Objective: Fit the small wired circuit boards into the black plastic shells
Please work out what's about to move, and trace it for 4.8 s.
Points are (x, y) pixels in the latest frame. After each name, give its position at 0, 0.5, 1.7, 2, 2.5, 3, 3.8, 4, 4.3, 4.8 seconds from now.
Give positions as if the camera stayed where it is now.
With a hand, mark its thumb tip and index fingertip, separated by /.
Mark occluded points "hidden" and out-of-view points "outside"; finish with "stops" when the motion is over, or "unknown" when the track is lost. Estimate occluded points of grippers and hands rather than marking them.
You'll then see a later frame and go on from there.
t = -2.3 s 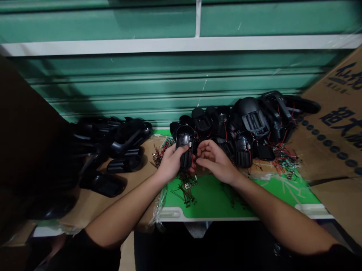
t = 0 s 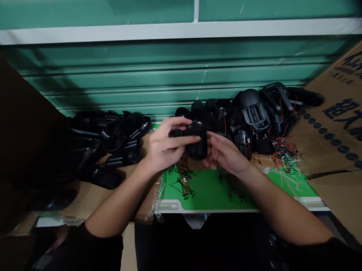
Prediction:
black plastic shell: (192, 139) (203, 147) (188, 139) (187, 138) (186, 137) (184, 138) (185, 139) (182, 138) (183, 137) (185, 139)
green wired circuit board: hidden (225, 166) (226, 161) (216, 164) (200, 143) (198, 141) (197, 142) (195, 140) (195, 139) (197, 144)
left hand: (187, 141)/(196, 139) (199, 155)/(203, 154) (196, 148)/(192, 145) (201, 150)/(196, 146) (201, 152)/(196, 150) (199, 149)/(186, 154) (199, 149)/(185, 154) (197, 147)/(185, 152) (202, 153)/(193, 149) (202, 157)/(193, 153)
right hand: (205, 141)/(198, 141) (203, 147)/(200, 140) (229, 169)/(240, 167) (217, 174)/(229, 171) (204, 152)/(207, 157) (203, 154)/(204, 157) (202, 156)/(206, 159) (201, 155)/(200, 157) (203, 155)/(198, 156) (204, 153)/(205, 157)

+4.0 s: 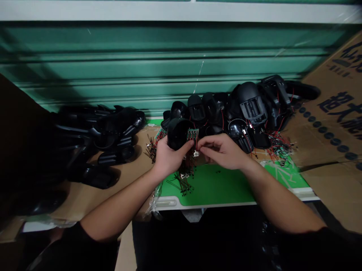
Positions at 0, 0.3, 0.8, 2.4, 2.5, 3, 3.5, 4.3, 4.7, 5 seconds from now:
black plastic shell: (179, 133) (180, 132) (182, 135) hidden (182, 132) (179, 132) (170, 129) (169, 128) (163, 126) (163, 126)
green wired circuit board: (193, 135) (193, 134) (195, 139) (196, 141) (195, 141) (195, 139) (188, 136) (188, 137) (183, 132) (183, 132)
green wired circuit board piece: hidden hidden hidden hidden hidden hidden (212, 130) (215, 134) (225, 158) (223, 156)
left hand: (195, 142)/(182, 148) (200, 149)/(191, 144) (200, 152)/(190, 149) unknown
right hand: (199, 150)/(198, 153) (201, 151)/(196, 152) (201, 148)/(203, 153) (198, 144)/(199, 143) (198, 144)/(200, 145) (204, 140)/(205, 138) (214, 130)/(211, 131) (216, 134)/(213, 135) (225, 157)/(220, 155) (223, 158)/(221, 159)

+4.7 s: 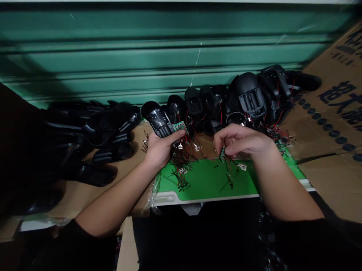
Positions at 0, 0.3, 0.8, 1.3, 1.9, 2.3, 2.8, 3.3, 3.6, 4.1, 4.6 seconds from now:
black plastic shell: (158, 121) (159, 121) (163, 122) (167, 123) (170, 124) (177, 126) (165, 123) (166, 123) (171, 124) (174, 127) (176, 132)
green wired circuit board: (179, 127) (179, 127) (182, 128) (186, 130) (190, 134) (193, 139) (188, 134) (189, 135) (193, 139) (196, 142) (196, 143)
green wired circuit board piece: (222, 153) (220, 151) (201, 161) (204, 161) (206, 166) stops
green wired circuit board piece: hidden hidden hidden hidden hidden hidden (213, 142) (222, 163) stops
left hand: (186, 133)/(180, 127) (186, 132)/(180, 127) (184, 131)/(179, 129) (189, 137)/(183, 135) (192, 140)/(185, 136) (196, 146)/(191, 139) (187, 134)/(181, 130) (187, 134)/(181, 130) (192, 138)/(186, 133) (196, 143)/(189, 138) (197, 145)/(190, 142)
right hand: (222, 152)/(218, 150) (221, 153)/(219, 154) (201, 166)/(204, 164) (205, 159)/(208, 161) (206, 161)/(213, 161) (196, 143)/(196, 141) (211, 145)/(208, 144) (225, 164)/(226, 163) (208, 147)/(206, 146) (200, 146)/(201, 149) (199, 147)/(204, 151)

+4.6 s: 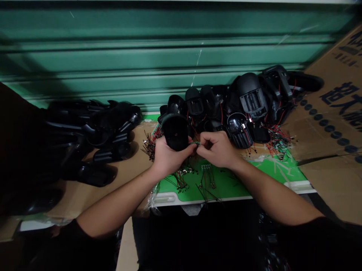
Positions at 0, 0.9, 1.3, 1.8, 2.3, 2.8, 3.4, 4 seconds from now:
black plastic shell: (176, 132) (173, 126) (172, 126) (171, 125) (177, 126) (204, 162) (199, 159) (187, 162)
green wired circuit board: (197, 144) (197, 140) (197, 138) (207, 137) (216, 131) (220, 127) stops
green wired circuit board piece: hidden hidden hidden (188, 138) (195, 147) hidden hidden hidden
left hand: (197, 145)/(191, 143) (196, 143)/(190, 138) (195, 143)/(190, 139) (195, 142)/(187, 137) (200, 150)/(193, 144) (200, 194)/(200, 186) (195, 187)/(195, 180) (175, 187)/(177, 181)
right hand: (199, 148)/(204, 152) (201, 145)/(206, 147) (198, 140)/(195, 133) (207, 138)/(203, 134) (218, 130)/(211, 128) (222, 127)/(216, 124) stops

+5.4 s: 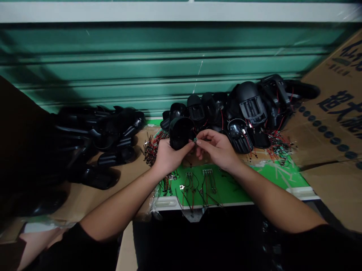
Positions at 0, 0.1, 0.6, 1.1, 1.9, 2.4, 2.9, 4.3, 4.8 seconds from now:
black plastic shell: (181, 133) (183, 135) (184, 137) (186, 142) (177, 132) (188, 135) (192, 138) (194, 141) (196, 141)
left hand: (196, 145)/(192, 147) (195, 144)/(187, 152) (196, 149)/(183, 156) (197, 150)/(182, 160) (196, 144)/(193, 148) (202, 149)/(194, 141) (205, 152)/(197, 141) (202, 154)/(199, 139) (203, 156)/(199, 147)
right hand: (195, 141)/(198, 140) (195, 141)/(198, 140) (197, 145)/(198, 148) (199, 148)/(206, 152) (200, 141)/(197, 137) (201, 140)/(201, 136) (200, 141)/(199, 137) (196, 143)/(204, 139) (196, 143)/(200, 138)

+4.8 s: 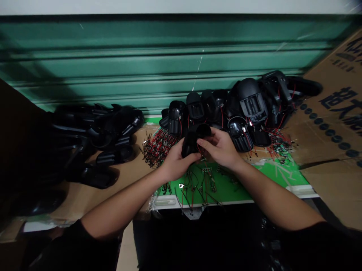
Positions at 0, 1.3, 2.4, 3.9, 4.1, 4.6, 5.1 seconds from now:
black plastic shell: (195, 140) (183, 131) (192, 137) (192, 141) (192, 141) (193, 141) (194, 139)
green wired circuit board: hidden (188, 133) (193, 143) hidden hidden hidden (197, 140)
left hand: (203, 154)/(198, 146) (194, 146)/(191, 142) (202, 150)/(194, 141) (202, 153)/(192, 145) (201, 153)/(192, 146) (200, 152)/(192, 144) (200, 153)/(193, 142)
right hand: (195, 141)/(200, 136) (201, 149)/(196, 151) (197, 143)/(194, 143) (199, 148)/(193, 148) (199, 147)/(193, 149) (198, 148)/(192, 149) (194, 145)/(209, 139)

